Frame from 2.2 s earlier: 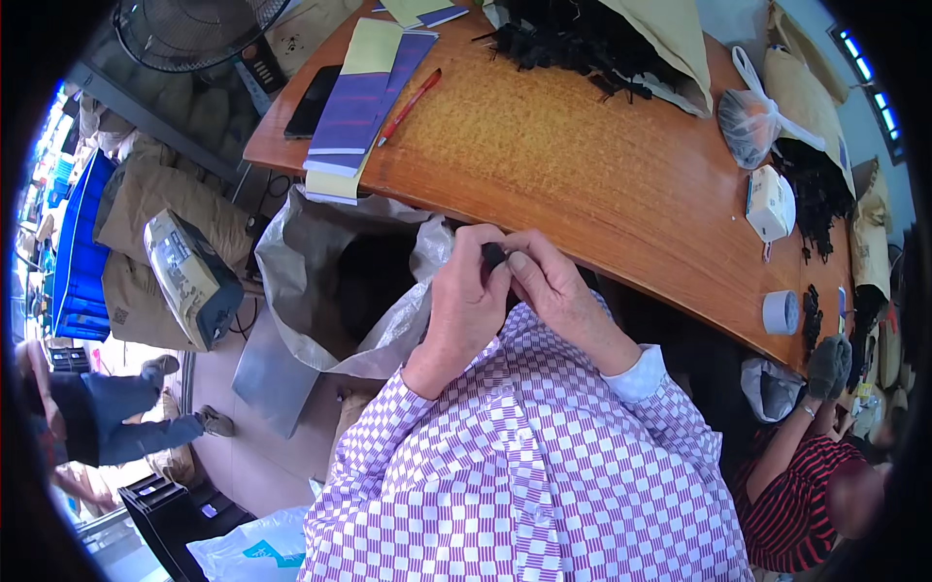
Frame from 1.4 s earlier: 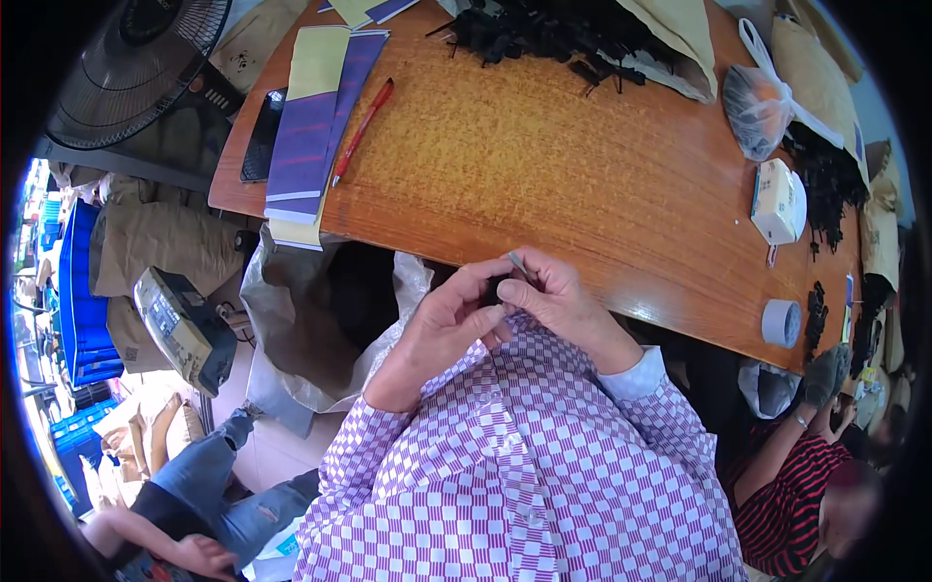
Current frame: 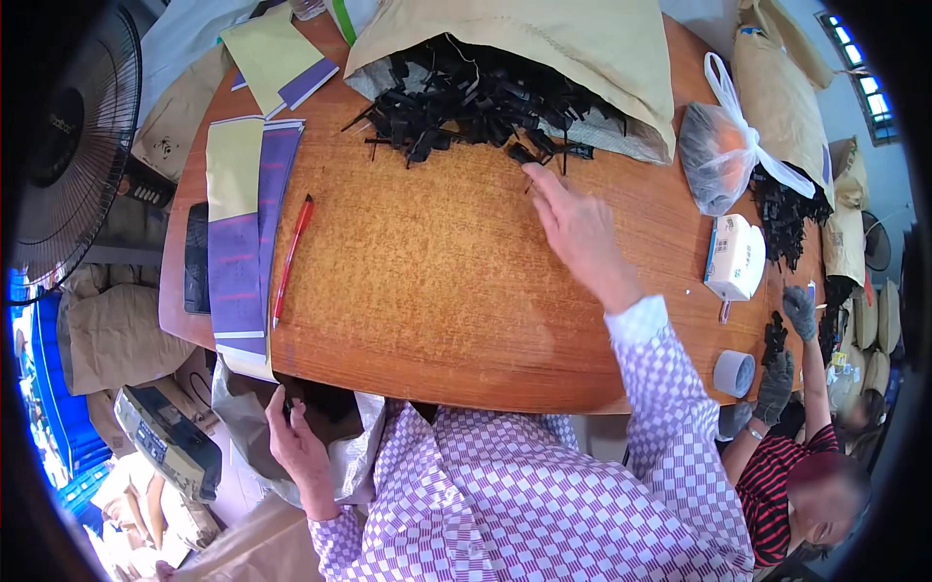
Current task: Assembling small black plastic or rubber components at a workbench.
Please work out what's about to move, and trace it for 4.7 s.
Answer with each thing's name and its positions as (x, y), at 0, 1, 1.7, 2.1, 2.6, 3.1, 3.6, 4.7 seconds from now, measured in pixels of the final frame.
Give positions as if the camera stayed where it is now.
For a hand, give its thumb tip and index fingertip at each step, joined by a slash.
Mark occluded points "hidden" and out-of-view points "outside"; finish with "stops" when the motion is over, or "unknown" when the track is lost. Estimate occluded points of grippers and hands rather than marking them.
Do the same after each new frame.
small metal trimming blade: hidden (459, 326) (469, 327) (474, 328) (457, 348) (440, 369) hidden (467, 330)
small black plastic part: hidden (435, 330) (426, 307) (416, 302) (421, 333) (429, 369) (398, 380) (440, 359)
left hand: (295, 411)/(281, 389) (453, 346)/(433, 304) (446, 325)/(424, 280) (422, 318)/(417, 280) (444, 346)/(422, 315) (442, 377)/(428, 358) (398, 385)/(391, 359) (447, 378)/(447, 348)
right hand: (539, 202)/(535, 176) (451, 343)/(452, 342) (468, 308)/(460, 303) (457, 329)/(451, 313) (478, 333)/(469, 315) (445, 380)/(446, 373) (460, 366)/(448, 362) (451, 358)/(444, 342)

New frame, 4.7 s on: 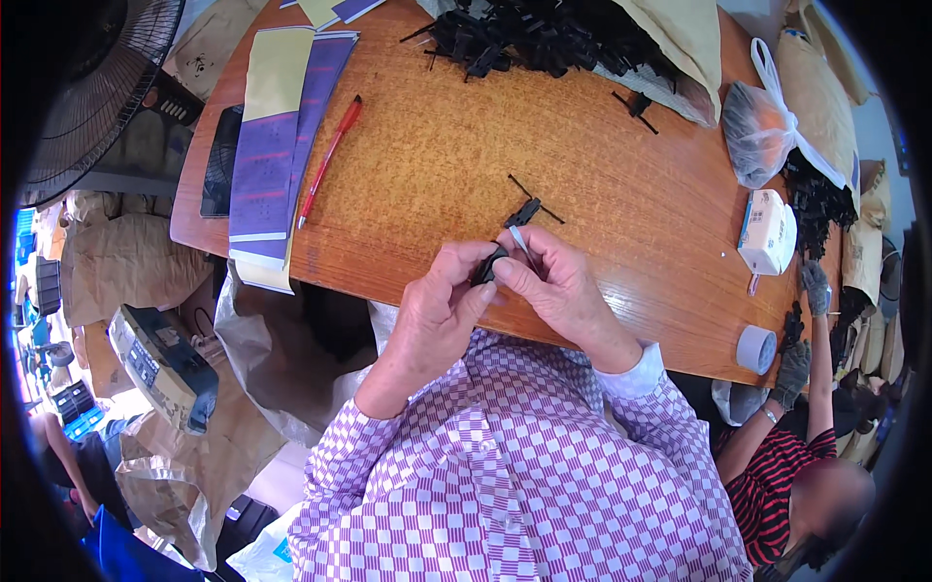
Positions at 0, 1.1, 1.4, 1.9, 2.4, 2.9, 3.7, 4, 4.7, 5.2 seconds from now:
small metal trimming blade: (518, 239) hidden hidden (497, 244) (471, 269) (483, 265) (505, 260) (506, 249) (498, 240) hidden
small black plastic part: (486, 266) (420, 302) hidden hidden hidden hidden hidden hidden hidden hidden
small black plastic part: (523, 212) (523, 212) (509, 219) (483, 268) (465, 263) (463, 284) (480, 296) (483, 276) (480, 245) (478, 223)
left hand: (493, 287)/(497, 252) (410, 312)/(408, 281) (313, 326)/(299, 299) (488, 302)/(472, 237) (474, 280)/(470, 243) (459, 288)/(465, 259) (483, 300)/(484, 256) (492, 293)/(489, 249) (492, 267)/(482, 234) (483, 246)/(475, 219)
right hand: (500, 266)/(491, 252) (466, 295)/(455, 262) (522, 223)/(521, 204) (482, 268)/(475, 266) (481, 267)/(465, 250) (471, 279)/(458, 262) (490, 286)/(481, 279) (488, 275)/(488, 272) (502, 248)/(498, 261) (496, 232)/(490, 229)

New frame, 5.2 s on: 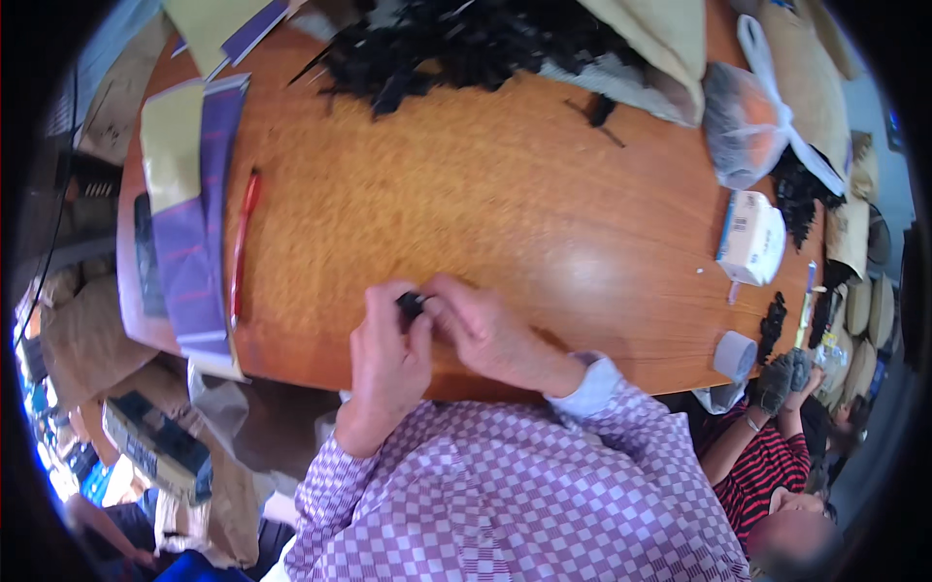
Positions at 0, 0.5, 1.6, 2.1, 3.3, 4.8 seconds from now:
small black plastic part: (411, 306) (273, 407) hidden hidden hidden hidden
small black plastic part: (600, 111) (607, 112) (386, 355) (400, 359) (423, 416) (391, 320)
left hand: (425, 315)/(410, 291) (283, 402)/(271, 391) (409, 358)/(391, 325) (420, 361)/(405, 337) (419, 409)/(438, 363) (394, 323)/(397, 298)
right hand: (434, 306)/(428, 300) (605, 136)/(616, 126) (441, 361)/(435, 343) (423, 361)/(426, 354) (437, 396)/(421, 381) (519, 60)/(533, 50)

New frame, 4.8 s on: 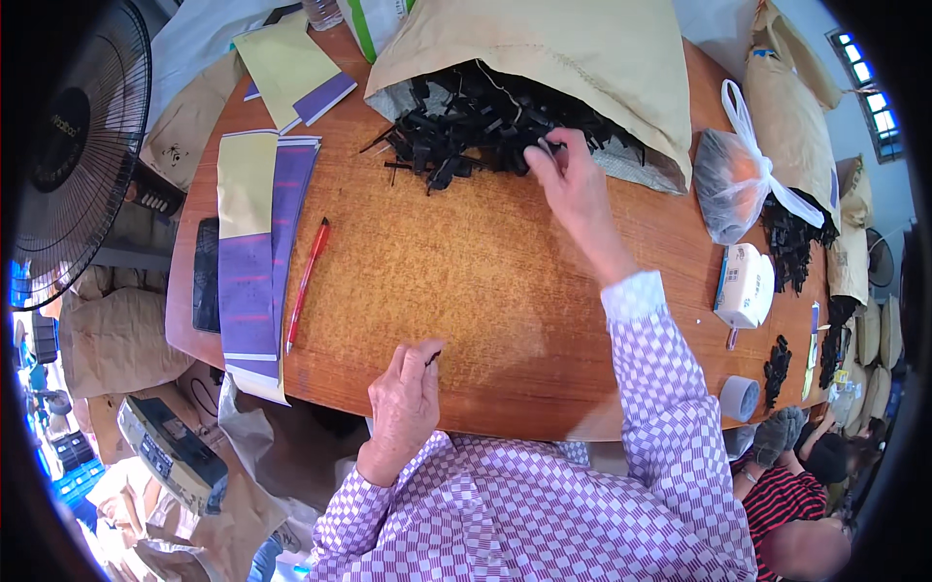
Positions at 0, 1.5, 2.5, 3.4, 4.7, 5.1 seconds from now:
small metal trimming blade: hidden hidden hidden (510, 369) hidden (533, 333)
small black plastic part: hidden (471, 359) (432, 358) (486, 399) (323, 428) hidden
small black plastic part: hidden (549, 261) (549, 261) (549, 261) (548, 260) (499, 316)
left hand: (432, 364)/(437, 341) (476, 375)/(466, 343) (430, 370)/(418, 335) (484, 406)/(484, 367) (330, 432)/(317, 416) (450, 411)/(425, 351)
right hand: (536, 151)/(547, 142) (507, 382)/(497, 356) (481, 369)/(476, 350) (496, 391)/(491, 388) (566, 277)/(575, 259) (526, 346)/(528, 350)

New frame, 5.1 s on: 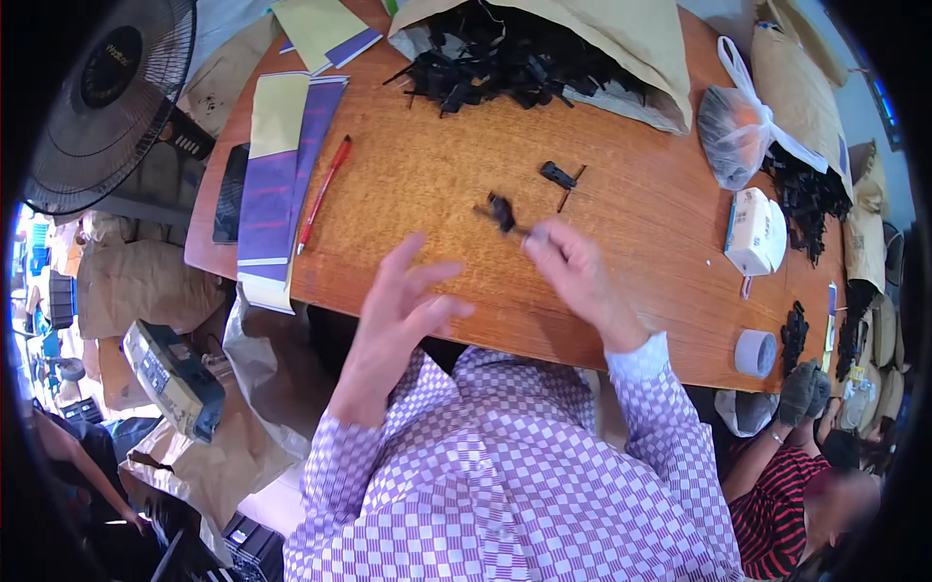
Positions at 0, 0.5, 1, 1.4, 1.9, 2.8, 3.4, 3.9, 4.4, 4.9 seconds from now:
small metal trimming blade: (536, 234) (488, 257) (440, 280) (441, 279) (505, 266) (455, 276) (499, 228) (531, 195) (492, 273) (450, 277)
small black plastic part: (501, 212) (438, 273) (432, 280) (430, 284) (451, 279) (450, 273) (413, 297) hidden hidden hidden
small black plastic part: (556, 175) (556, 175) (556, 175) (556, 175) (556, 175) (556, 175) (556, 175) (519, 196) (475, 275) (428, 272)
left hand: (447, 297)/(428, 244) (456, 284)/(440, 256) (448, 292)/(432, 265) (443, 292)/(429, 268) (446, 281)/(451, 248) (452, 289)/(453, 250) (407, 303)/(414, 276) (426, 319)/(398, 264) (481, 299)/(471, 262) (455, 290)/(447, 257)
right hand: (529, 245)/(531, 253) (492, 282)/(485, 282) (448, 283)/(454, 289) (443, 287)/(449, 290) (491, 284)/(481, 273) (459, 281)/(446, 273) (440, 283)/(433, 260) (519, 207)/(525, 213) (480, 288)/(477, 291) (455, 280)/(445, 266)

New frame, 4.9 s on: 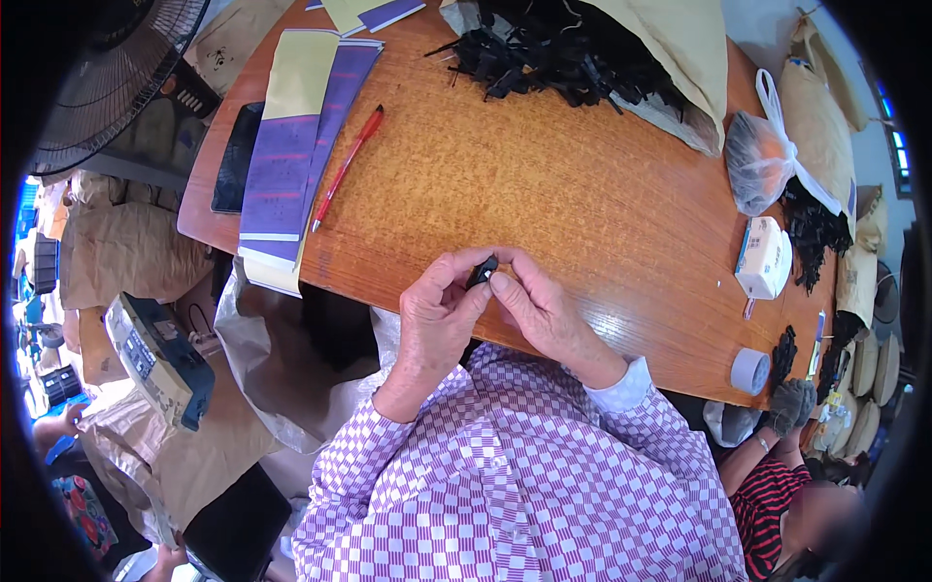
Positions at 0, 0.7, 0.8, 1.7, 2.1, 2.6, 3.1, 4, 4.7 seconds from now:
small metal trimming blade: (489, 274) (514, 260) (518, 262) (526, 273) (478, 288) (514, 217) (542, 160) (583, 235) (543, 253)
small black plastic part: (482, 271) (444, 257) (450, 261) (505, 293) (468, 286) (367, 293) hidden hidden hidden
small black plastic part: hidden hidden hidden hidden hidden hidden (503, 150) (520, 248) (510, 286)
small black plastic part: hidden hidden hidden hidden hidden hidden (515, 153) (568, 205) (576, 198)
left hand: (491, 287)/(488, 251) (446, 264)/(441, 230) (449, 266)/(446, 233) (507, 312)/(508, 265) (477, 302)/(470, 276) (378, 299)/(372, 283) (426, 277)/(416, 247) (488, 252)/(507, 255) (523, 302)/(511, 254)
right hand: (497, 278)/(483, 261) (500, 272)/(493, 258) (505, 276)/(496, 265) (516, 290)/(508, 299) (484, 295)/(478, 293) (494, 146)/(501, 130) (524, 171)/(536, 177) (559, 241)/(565, 224) (532, 269)/(518, 272)

